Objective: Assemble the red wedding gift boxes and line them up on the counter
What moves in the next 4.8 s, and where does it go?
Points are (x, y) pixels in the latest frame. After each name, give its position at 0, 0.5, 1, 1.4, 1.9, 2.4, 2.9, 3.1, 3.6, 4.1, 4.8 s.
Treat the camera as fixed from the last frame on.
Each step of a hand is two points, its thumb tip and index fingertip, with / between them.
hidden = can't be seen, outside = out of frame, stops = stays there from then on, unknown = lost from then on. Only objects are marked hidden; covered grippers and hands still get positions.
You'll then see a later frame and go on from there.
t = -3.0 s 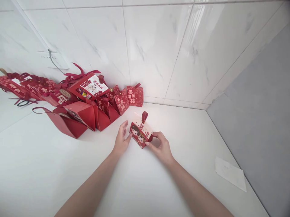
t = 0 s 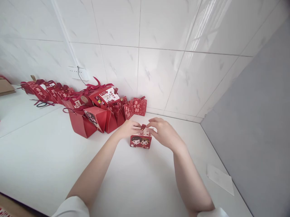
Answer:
left hand: (143, 131)/(142, 131) (145, 135)/(145, 134) (146, 136)/(147, 134) (142, 121)/(144, 124) (144, 119)/(143, 128) (143, 117)/(133, 127) (142, 117)/(132, 127) (143, 117)/(132, 127) (145, 119)/(134, 128) (141, 115)/(130, 126) (145, 125)/(143, 129)
right hand: (150, 128)/(146, 130) (153, 136)/(143, 126) (153, 144)/(143, 133) (153, 130)/(150, 113) (152, 123)/(148, 116) (150, 121)/(149, 117) (153, 118)/(154, 120) (150, 121)/(151, 127) (149, 123)/(150, 130) (149, 125)/(148, 129) (147, 127)/(149, 133)

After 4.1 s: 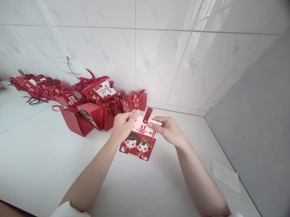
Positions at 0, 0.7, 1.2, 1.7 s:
red and white gift box with cartoon couple: (140, 138) (142, 144) (140, 149) (142, 149)
left hand: (139, 112)/(127, 125) (144, 124)/(142, 129) (133, 119)/(137, 117) (145, 141)/(141, 125)
right hand: (149, 124)/(148, 128) (147, 126)/(149, 133) (146, 141)/(148, 149) (170, 138)/(164, 132)

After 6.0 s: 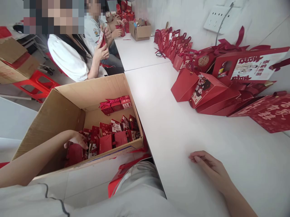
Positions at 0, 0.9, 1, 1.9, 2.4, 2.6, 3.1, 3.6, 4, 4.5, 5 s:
plain red gift box with strap: (184, 86) (184, 86) (184, 86) (187, 80) (230, 114) (268, 144) outside (289, 157) outside (280, 159) (284, 158)
right hand: (196, 156)/(192, 157) (195, 149)/(188, 149) (196, 149)/(189, 149) (196, 148)/(189, 146) outside outside outside outside outside outside outside

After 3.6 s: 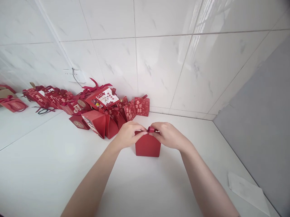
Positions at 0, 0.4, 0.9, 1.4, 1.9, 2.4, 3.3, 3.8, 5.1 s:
plain red gift box with strap: (148, 144) (147, 144) (144, 152) (143, 151) (145, 151) (147, 150) (145, 149) (145, 149) (146, 152)
left hand: (146, 132)/(147, 134) (142, 133)/(147, 130) (145, 140)/(142, 143) (143, 138)/(143, 141) (144, 142)/(145, 142) (138, 135)/(141, 123) (136, 129)/(132, 103) (136, 142)/(138, 123) (148, 135)/(147, 137)
right hand: (153, 132)/(155, 137) (157, 135)/(152, 134) (152, 138)/(154, 144) (150, 138)/(154, 144) (144, 131)/(142, 130) (151, 141)/(148, 131) (150, 150)/(136, 125) (164, 129)/(157, 121) (150, 123)/(148, 124)

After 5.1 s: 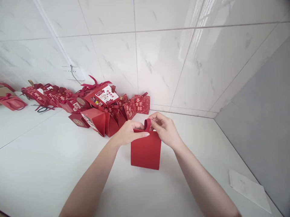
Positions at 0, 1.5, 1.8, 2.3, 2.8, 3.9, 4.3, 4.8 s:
plain red gift box with strap: (146, 149) (145, 141) (145, 142) (145, 141) (146, 137) (140, 142) (144, 142) (142, 142)
left hand: (148, 133)/(147, 134) (146, 134)/(145, 134) (146, 134)/(145, 134) (146, 132)/(146, 131) (143, 121)/(145, 122) (139, 126)/(142, 125) (140, 125)/(145, 123) (142, 129)/(144, 126)
right hand: (151, 120)/(149, 122) (159, 131)/(159, 134) (159, 131)/(162, 135) (160, 130)/(157, 131) (152, 123)/(144, 120) (143, 129)/(142, 127) (144, 128)/(144, 126) (147, 128)/(145, 128)

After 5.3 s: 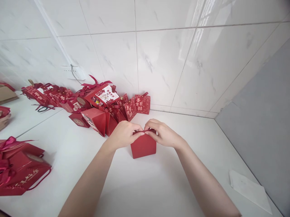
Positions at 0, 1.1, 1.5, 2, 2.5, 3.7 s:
plain red gift box with strap: (144, 145) (145, 146) (144, 144) (144, 144) (145, 146) (143, 208)
left hand: (144, 133)/(144, 136) (146, 136)/(143, 141) (144, 136)/(146, 133) (151, 133)/(152, 135) (151, 138)/(147, 139) (126, 167)/(128, 153)
right hand: (149, 132)/(146, 134) (153, 136)/(150, 139) (153, 139)/(149, 133) (157, 134)/(155, 136) (159, 135)/(157, 139) outside/(163, 204)

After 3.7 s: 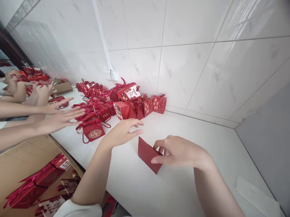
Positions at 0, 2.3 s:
right hand: (155, 158)/(163, 159) (139, 141)/(139, 141)

